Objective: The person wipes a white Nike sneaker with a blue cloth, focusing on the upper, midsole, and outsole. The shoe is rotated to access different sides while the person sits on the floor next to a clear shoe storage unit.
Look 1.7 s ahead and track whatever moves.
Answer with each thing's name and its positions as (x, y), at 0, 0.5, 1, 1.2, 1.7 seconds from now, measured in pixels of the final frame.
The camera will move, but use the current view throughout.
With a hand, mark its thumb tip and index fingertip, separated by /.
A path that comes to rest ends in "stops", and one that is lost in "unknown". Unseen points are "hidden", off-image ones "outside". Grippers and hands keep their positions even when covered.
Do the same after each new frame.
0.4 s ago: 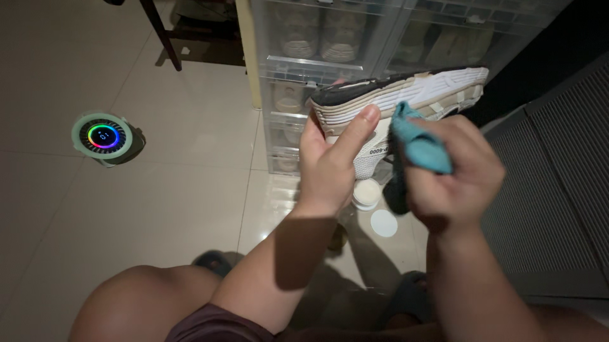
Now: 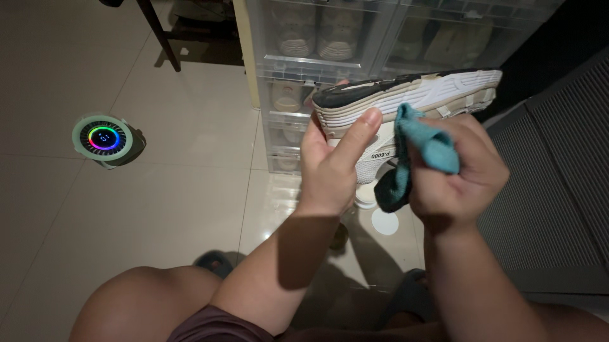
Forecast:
white Nike sneaker: (395, 114) (410, 122) (411, 128) (415, 117) (400, 130)
blue cloth: (419, 149) (457, 126) (444, 118) (389, 145) (404, 147)
left hand: (370, 116)/(356, 85) (364, 118)/(346, 87) (364, 122)/(357, 106) stops
right hand: (420, 152)/(415, 126) (466, 125)/(459, 94) (435, 129)/(430, 102) (400, 160)/(398, 125) (401, 160)/(396, 128)

